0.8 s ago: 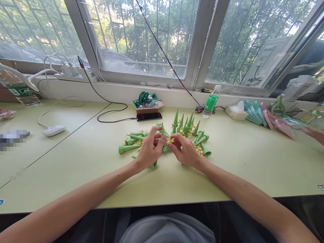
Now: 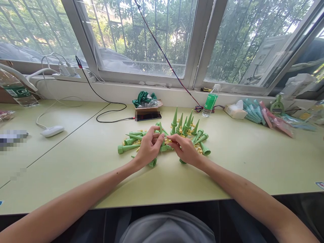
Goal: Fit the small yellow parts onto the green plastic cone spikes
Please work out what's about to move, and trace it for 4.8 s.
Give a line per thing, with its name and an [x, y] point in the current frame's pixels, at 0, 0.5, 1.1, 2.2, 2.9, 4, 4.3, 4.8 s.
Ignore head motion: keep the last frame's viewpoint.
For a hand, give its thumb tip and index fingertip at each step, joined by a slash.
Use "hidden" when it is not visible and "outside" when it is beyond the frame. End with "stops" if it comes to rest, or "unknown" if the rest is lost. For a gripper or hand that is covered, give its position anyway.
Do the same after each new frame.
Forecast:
green plastic cone spike: [159, 140] [159, 139] [161, 139] [158, 139] [158, 139] [166, 141] [167, 143] [169, 145]
left hand: [166, 134]/[163, 133] [166, 135]/[163, 133] [167, 137]/[164, 134] [165, 132]/[162, 130] [166, 132]/[162, 131] [168, 143]/[170, 135] [169, 145]/[175, 137] [168, 148]/[180, 140]
right hand: [169, 143]/[167, 141] [168, 144]/[167, 141] [169, 144]/[171, 149] [168, 147]/[166, 141] [168, 145]/[166, 141] [173, 139]/[177, 147] [174, 138]/[179, 147] [174, 137]/[181, 146]

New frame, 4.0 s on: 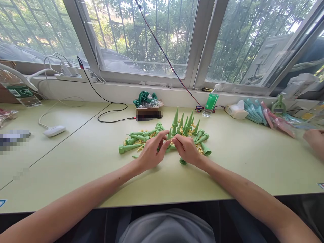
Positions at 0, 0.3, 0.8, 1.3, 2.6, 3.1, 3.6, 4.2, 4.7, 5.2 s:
left hand: [168, 143]/[171, 135] [169, 145]/[175, 137] [168, 148]/[180, 140] [169, 140]/[168, 129] [167, 143]/[172, 137] [168, 143]/[174, 137] [168, 144]/[175, 139] [167, 137]/[167, 131] [169, 145]/[173, 139] [169, 145]/[174, 139]
right hand: [173, 139]/[178, 148] [174, 138]/[179, 147] [175, 137]/[182, 146] [171, 138]/[171, 135] [173, 139]/[178, 148] [173, 139]/[178, 147] [172, 139]/[177, 148] [171, 141]/[170, 142] [173, 139]/[178, 148] [173, 139]/[176, 146]

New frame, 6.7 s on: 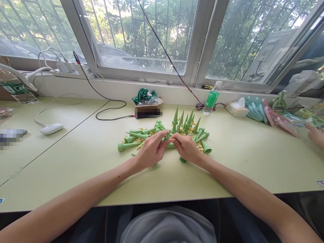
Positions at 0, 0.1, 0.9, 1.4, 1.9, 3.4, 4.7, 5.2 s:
right hand: [172, 139]/[173, 144] [173, 139]/[175, 146] [172, 139]/[178, 146] [171, 140]/[171, 140] [171, 141]/[171, 140] [171, 140]/[169, 138] [172, 140]/[176, 146] [173, 137]/[177, 146]

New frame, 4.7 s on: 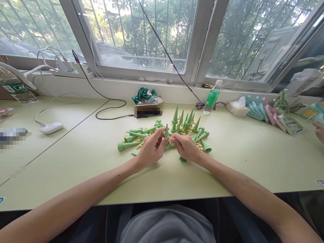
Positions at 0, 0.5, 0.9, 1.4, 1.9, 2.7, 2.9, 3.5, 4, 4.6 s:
green plastic cone spike: [164, 138] [167, 140] [159, 136] [166, 140] [169, 143] [161, 136] [164, 138] [164, 138] [159, 136] [167, 140]
left hand: [168, 139]/[169, 132] [168, 143]/[174, 137] [166, 133]/[165, 128] [168, 142]/[172, 136] [170, 146]/[177, 140] [167, 133]/[166, 130] [168, 139]/[169, 133] [168, 139]/[169, 133] [166, 131]/[165, 129] [169, 143]/[171, 137]
right hand: [172, 139]/[176, 145] [173, 137]/[177, 145] [170, 140]/[170, 137] [174, 137]/[178, 145] [174, 137]/[180, 144] [172, 139]/[173, 144] [172, 138]/[177, 147] [172, 137]/[177, 146] [171, 139]/[170, 139] [173, 138]/[179, 147]

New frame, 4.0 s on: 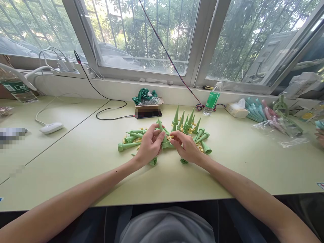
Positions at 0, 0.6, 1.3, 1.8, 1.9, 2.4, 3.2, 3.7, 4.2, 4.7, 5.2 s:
green plastic cone spike: [159, 137] [167, 141] [169, 145] [168, 142] [167, 141] [162, 137] stops
left hand: [166, 132]/[165, 130] [169, 144]/[171, 137] [170, 148]/[177, 142] [170, 145]/[173, 140] [170, 142]/[171, 137] [169, 135]/[166, 132] [168, 136]/[166, 133] [168, 136]/[166, 133] [168, 138]/[166, 134] stops
right hand: [171, 140]/[170, 140] [174, 139]/[179, 148] [173, 140]/[180, 148] [173, 139]/[175, 145] [172, 139]/[172, 141] [171, 140]/[168, 137] [171, 141]/[168, 139] [171, 141]/[168, 139] [171, 141]/[169, 140] [171, 142]/[168, 144] [171, 142]/[172, 147]

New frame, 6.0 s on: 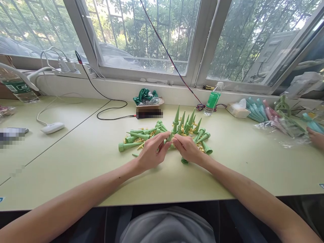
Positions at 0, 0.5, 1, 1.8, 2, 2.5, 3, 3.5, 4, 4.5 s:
green plastic cone spike: [168, 141] [160, 137] [162, 137] [168, 142] [169, 141] [163, 137] [163, 137] [165, 139] stops
left hand: [169, 143]/[171, 138] [167, 132]/[165, 130] [168, 136]/[167, 132] [170, 145]/[172, 140] [170, 144]/[172, 140] [169, 137]/[168, 134] [169, 136]/[167, 132] [169, 141]/[169, 135] stops
right hand: [173, 140]/[178, 147] [171, 143]/[170, 137] [172, 141]/[171, 142] [174, 141]/[180, 147] [174, 141]/[180, 148] [172, 140]/[172, 141] [172, 140]/[169, 138] [172, 141]/[171, 145] [173, 141]/[175, 147] [173, 141]/[177, 148]

